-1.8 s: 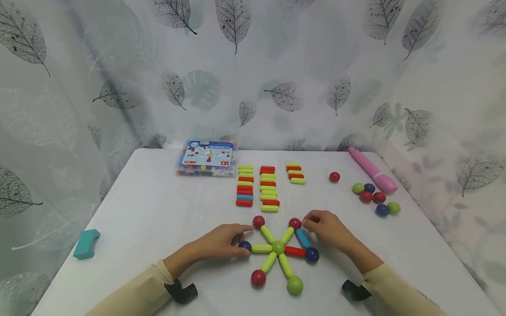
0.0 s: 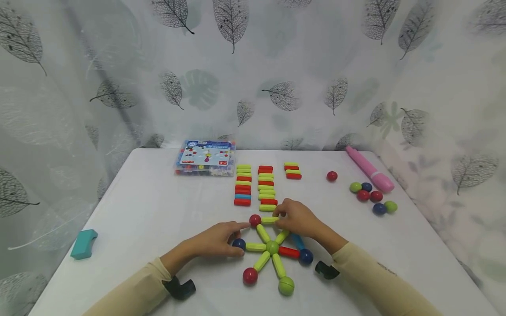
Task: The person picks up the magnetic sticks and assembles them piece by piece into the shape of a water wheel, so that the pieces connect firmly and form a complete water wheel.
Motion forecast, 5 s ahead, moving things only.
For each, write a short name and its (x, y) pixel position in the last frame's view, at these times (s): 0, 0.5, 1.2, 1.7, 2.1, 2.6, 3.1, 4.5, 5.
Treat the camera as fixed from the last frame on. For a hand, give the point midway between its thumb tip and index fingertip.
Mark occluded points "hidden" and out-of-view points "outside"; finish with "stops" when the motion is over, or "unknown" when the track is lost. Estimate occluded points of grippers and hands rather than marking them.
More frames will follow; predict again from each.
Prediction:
yellow-green magnetic stick: (270, 220) (276, 222) (277, 222) (281, 223) (287, 227) (296, 244) stops
red magnetic stick: (294, 176) (294, 176) (294, 176) (294, 176) (294, 176) (294, 176) (294, 176) (271, 223) (277, 224)
left hand: (250, 241) (249, 240) (250, 264) (249, 274) (247, 265) (241, 240) stops
right hand: (277, 223) (283, 225) (290, 223) (295, 226) (301, 232) (308, 242) (300, 179) (278, 227) (283, 229)

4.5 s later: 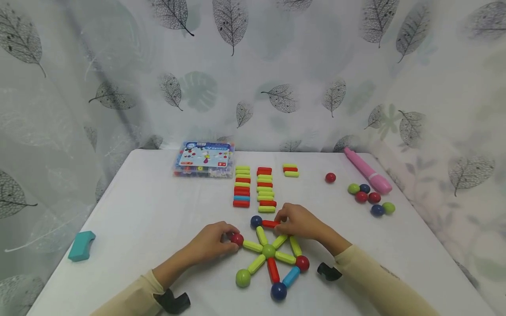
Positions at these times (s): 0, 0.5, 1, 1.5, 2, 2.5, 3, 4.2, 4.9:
yellow-green magnetic stick: (296, 246) (296, 246) (296, 246) (296, 248) (296, 247) (297, 251) (298, 262) (291, 278) (292, 278)
red magnetic stick: (270, 224) (276, 226) (276, 227) (277, 226) (277, 226) (279, 228) (288, 234) (292, 247) (293, 247)
left hand: (240, 242) (241, 243) (243, 248) (250, 278) (246, 270) (243, 265) (237, 252) (236, 241) (237, 241)
right hand: (277, 229) (282, 230) (287, 225) (292, 230) (293, 229) (297, 224) (305, 232) (297, 175) (298, 185)

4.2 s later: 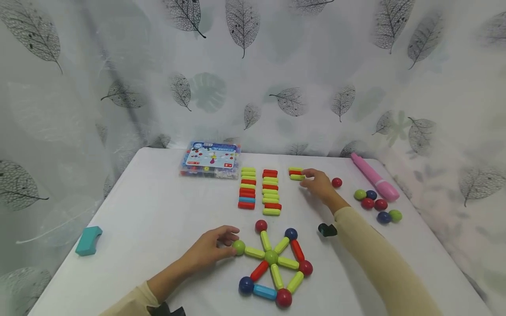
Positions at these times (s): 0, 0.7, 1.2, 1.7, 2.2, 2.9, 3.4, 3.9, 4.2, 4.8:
yellow-green magnetic stick: (295, 282) (296, 282) (296, 282) (296, 282) (296, 282) (295, 284) (274, 288) (268, 290) stops
red magnetic stick: (297, 250) (298, 250) (298, 250) (298, 250) (298, 250) (299, 252) (297, 266) (295, 273) stops
yellow-green magnetic stick: (297, 177) (298, 187) (285, 220) (274, 227) (277, 230) (278, 232) (289, 237) (292, 243) stops
left hand: (241, 243) (242, 242) (243, 242) (243, 243) (242, 242) (251, 279) (240, 250) (238, 243) stops
right hand: (303, 178) (304, 188) (290, 221) (280, 229) (284, 232) (292, 227) (301, 238) (304, 233) (290, 216) (278, 215)

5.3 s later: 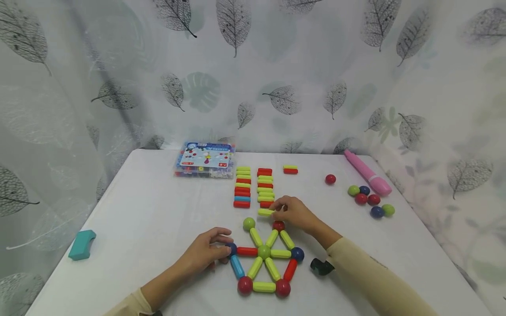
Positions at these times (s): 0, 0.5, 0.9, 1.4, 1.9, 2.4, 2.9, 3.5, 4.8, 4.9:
magnetic stick-and-ball wheel: (264, 252) (264, 252) (264, 252) (265, 256) (264, 262) stops
yellow-green magnetic stick: (264, 287) (264, 287) (264, 287) (255, 290) (236, 280) stops
red magnetic stick: (290, 270) (290, 270) (290, 270) (286, 283) (264, 301) stops
yellow-green magnetic stick: (287, 240) (287, 240) (287, 240) (292, 252) (291, 281) stops
yellow-green magnetic stick: (266, 212) (263, 225) (264, 225) (273, 231) (287, 248) stops
red magnetic stick: (291, 171) (291, 171) (291, 171) (291, 171) (291, 171) (291, 171) (290, 172) (286, 179) (261, 233) (261, 233)
left hand: (234, 242) (234, 241) (234, 242) (234, 237) (237, 226) (230, 248) (232, 251) stops
right hand: (272, 215) (270, 226) (278, 216) (289, 232) (302, 242) (301, 171) (298, 174) (290, 182) (265, 233) (265, 233)

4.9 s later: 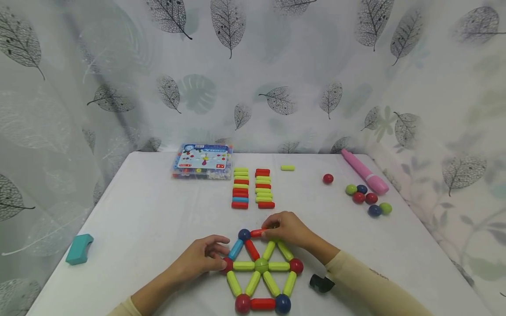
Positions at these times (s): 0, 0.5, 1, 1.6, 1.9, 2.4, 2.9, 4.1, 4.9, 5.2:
yellow-green magnetic stick: (288, 168) (288, 168) (288, 168) (288, 168) (288, 168) (288, 168) (288, 168) (288, 173) (281, 203) (269, 248)
right hand: (263, 233) (263, 233) (269, 234) (268, 237) (268, 238) (274, 231) (284, 230) (292, 174) (281, 204) (269, 247)

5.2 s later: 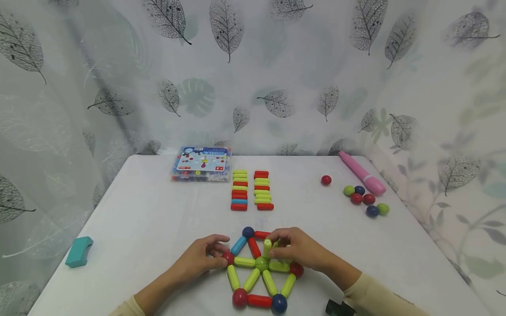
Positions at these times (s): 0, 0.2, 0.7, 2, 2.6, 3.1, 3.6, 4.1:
red magnetic stick: (265, 207) (265, 207) (265, 207) (257, 214) (249, 221) stops
right hand: (267, 248) (265, 255) (263, 256) (257, 217) (249, 225) (260, 210) (309, 179) unknown

